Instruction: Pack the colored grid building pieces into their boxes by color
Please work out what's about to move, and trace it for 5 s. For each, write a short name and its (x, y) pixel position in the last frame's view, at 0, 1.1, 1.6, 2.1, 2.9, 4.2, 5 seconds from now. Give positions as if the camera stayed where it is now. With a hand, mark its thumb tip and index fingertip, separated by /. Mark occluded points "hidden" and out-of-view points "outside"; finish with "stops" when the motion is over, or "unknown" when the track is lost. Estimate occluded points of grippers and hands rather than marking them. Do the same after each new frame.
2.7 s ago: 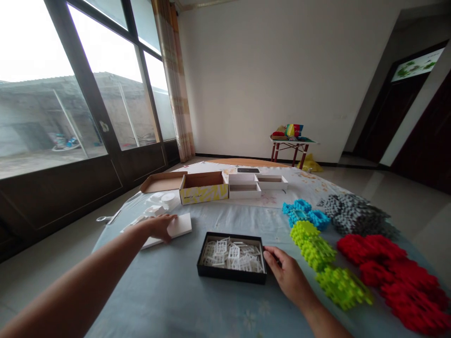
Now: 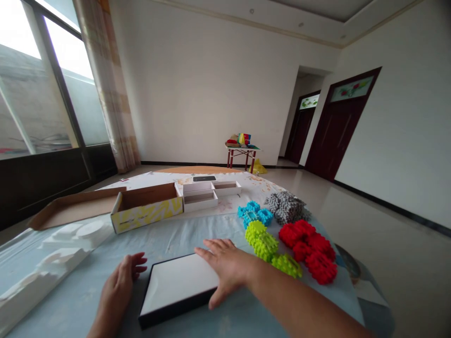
white box lid: (183, 280) (255, 180) (250, 186) (246, 185) (253, 189) stops
black box of white pieces: (183, 293) (254, 188) (249, 192) (245, 192) (253, 194) stops
yellow patterned cardboard box: (147, 207) (147, 207) (147, 207) (147, 207) (146, 211) (150, 220) (150, 220)
shallow white box: (200, 201) (200, 201) (200, 201) (200, 201) (200, 201) (200, 201) (210, 222)
right hand: (210, 315)/(194, 249) (251, 190)/(263, 179) (248, 194)/(259, 184) (240, 188)/(243, 181) (168, 208)/(164, 208) (205, 220)/(201, 210) (216, 230)/(212, 229)

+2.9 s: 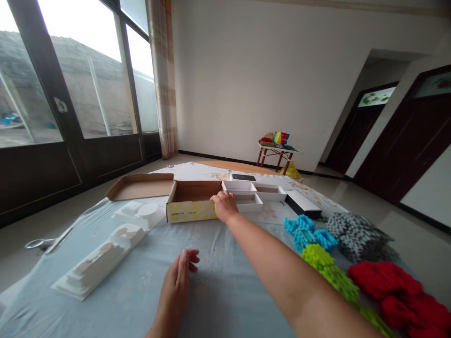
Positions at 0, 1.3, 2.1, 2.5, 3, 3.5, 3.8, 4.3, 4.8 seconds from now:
yellow patterned cardboard box: (195, 201) (202, 213) stops
shallow white box: (247, 202) (247, 202) (262, 231) (270, 294) (277, 306) (272, 292) (275, 294) (278, 297) (278, 298)
stack of lime green grid pieces: (316, 257) (316, 257) (316, 257) (316, 257) (316, 257) (316, 257) (315, 256) (308, 253) (307, 242)
left hand: (187, 253)/(198, 255) (186, 248)/(188, 239) (178, 240)/(182, 237) unknown
right hand: (216, 202)/(210, 201) (251, 224)/(247, 212) (268, 241)/(262, 238) (280, 321)/(267, 310) (312, 332)/(300, 314) (344, 258)/(344, 245) (309, 253)/(323, 236) (308, 267)/(311, 238) (307, 260)/(303, 231)

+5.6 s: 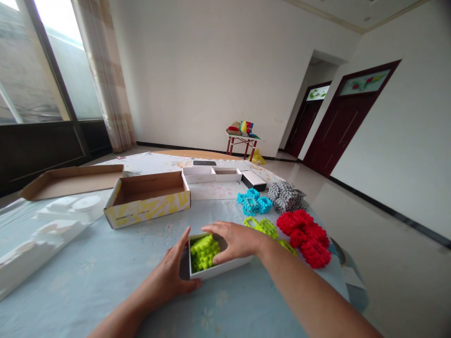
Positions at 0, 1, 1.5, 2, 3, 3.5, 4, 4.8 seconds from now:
left hand: (192, 280)/(188, 230) (198, 259)/(199, 241) stops
right hand: (216, 265)/(200, 231) (213, 253)/(209, 241) (215, 255)/(213, 244) (210, 264)/(211, 253) (245, 222)/(246, 213) (260, 219)/(261, 208) (260, 234)/(260, 216) (263, 239)/(255, 219)

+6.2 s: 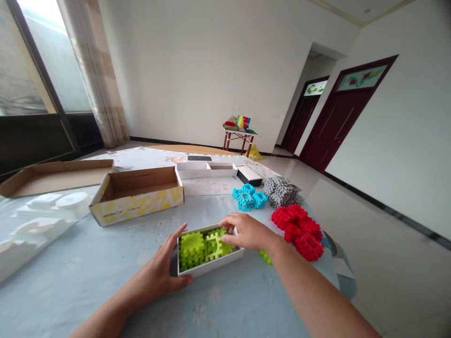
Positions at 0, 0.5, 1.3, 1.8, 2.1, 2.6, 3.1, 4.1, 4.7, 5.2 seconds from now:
stack of lime green grid pieces: (266, 256) (266, 256) (266, 256) (266, 256) (266, 256) (266, 256) (266, 256) (259, 225) (220, 234) (211, 245)
left hand: (185, 274)/(185, 226) (185, 274)/(185, 227) (186, 272)/(185, 227) (187, 269)/(184, 226) (187, 268)/(184, 226) (186, 270)/(185, 227) (186, 267)/(185, 226) (183, 264)/(181, 225) (184, 267)/(182, 225) (186, 268)/(186, 226)
right hand: (224, 241)/(219, 230) (216, 238)/(213, 228) (227, 229)/(224, 225) (213, 240)/(215, 230) (220, 231)/(220, 223) (217, 237)/(216, 232) (225, 232)/(225, 231) (253, 234)/(251, 214) (219, 249)/(209, 218) (216, 256)/(206, 235)

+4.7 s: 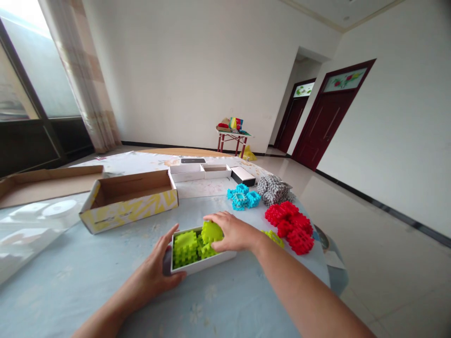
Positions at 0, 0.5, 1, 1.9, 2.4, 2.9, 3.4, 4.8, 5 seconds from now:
stack of lime green grid pieces: (207, 250) (207, 250) (207, 250) (207, 250) (207, 250) (207, 250) (207, 250) (207, 241) (209, 240)
stack of lime green grid pieces: (212, 232) (205, 243) (224, 224) (224, 235) (223, 235) (224, 236) (223, 234) hidden (223, 237)
right hand: (214, 248)/(203, 219) (211, 255)/(201, 236) (230, 237)/(221, 218) (229, 246)/(219, 228) (229, 244)/(215, 228) (233, 234)/(224, 232) (231, 232)/(227, 230) (220, 239)/(223, 237) (239, 224)/(240, 222)

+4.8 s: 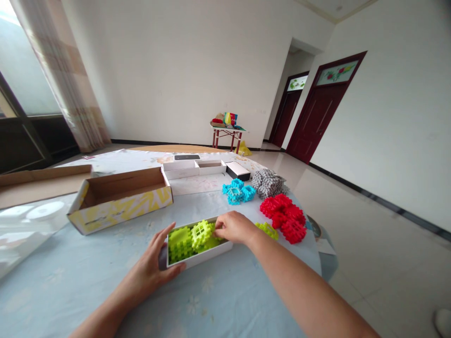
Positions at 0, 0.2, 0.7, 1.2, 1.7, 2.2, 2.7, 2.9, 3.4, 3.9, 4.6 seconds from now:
lime green grid pieces: (266, 232) (266, 232) (262, 235) (262, 234) (259, 232) (255, 229) (251, 224) (250, 223) (245, 223) (222, 219) (226, 217)
right hand: (215, 233)/(218, 232) (234, 218)/(236, 215) (261, 239)/(258, 225) (260, 247)/(248, 218) (263, 246)/(252, 221) (253, 241)/(245, 214) (262, 230)/(246, 220) (258, 227)/(247, 215) (247, 236)/(238, 218) (222, 232)/(216, 207) (229, 228)/(223, 206)

